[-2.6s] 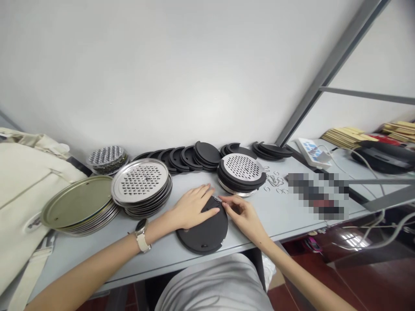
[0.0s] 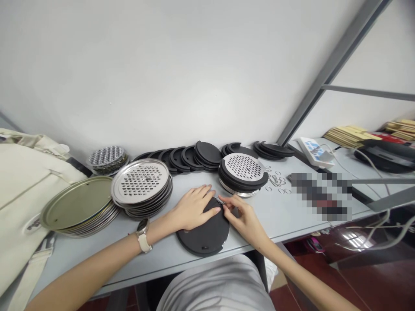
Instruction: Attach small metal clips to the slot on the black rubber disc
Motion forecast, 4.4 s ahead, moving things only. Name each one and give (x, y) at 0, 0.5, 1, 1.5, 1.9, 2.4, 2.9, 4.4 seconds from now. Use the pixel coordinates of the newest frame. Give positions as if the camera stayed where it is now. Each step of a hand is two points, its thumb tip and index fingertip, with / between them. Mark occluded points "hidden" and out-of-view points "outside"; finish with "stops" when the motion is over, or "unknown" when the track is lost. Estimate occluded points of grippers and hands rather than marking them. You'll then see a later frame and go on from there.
black rubber disc: (203, 225) (203, 226) (203, 226) (204, 225) (204, 225) (202, 213) (205, 226) (205, 227)
left hand: (220, 209)/(217, 193) (220, 209)/(218, 192) (220, 209)/(217, 192) (219, 208)/(216, 192) (219, 208)/(216, 192) (212, 195)/(209, 183) (220, 210)/(217, 187) (220, 209)/(219, 194)

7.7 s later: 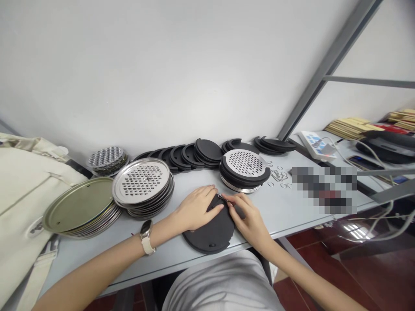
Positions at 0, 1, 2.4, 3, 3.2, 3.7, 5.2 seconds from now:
right hand: (231, 205)/(222, 197) (230, 201)/(223, 196) (230, 201)/(224, 197) (230, 200)/(224, 196) (229, 200)/(225, 197) (230, 199)/(225, 196) (229, 196)/(220, 192)

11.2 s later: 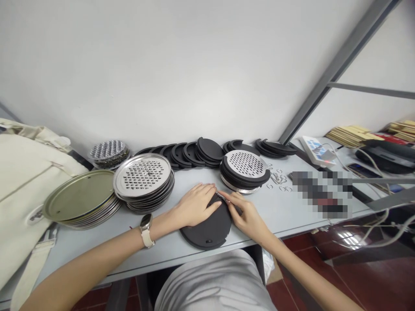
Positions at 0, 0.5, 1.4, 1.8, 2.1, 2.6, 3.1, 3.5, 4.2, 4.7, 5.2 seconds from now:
right hand: (228, 203)/(216, 192) (228, 200)/(217, 189) (230, 200)/(224, 198) (229, 197)/(222, 193) (229, 195)/(222, 192) (228, 196)/(219, 190) (227, 195)/(218, 191) (226, 194)/(218, 191) (225, 195)/(218, 193) (225, 196)/(218, 195) (226, 198)/(218, 194)

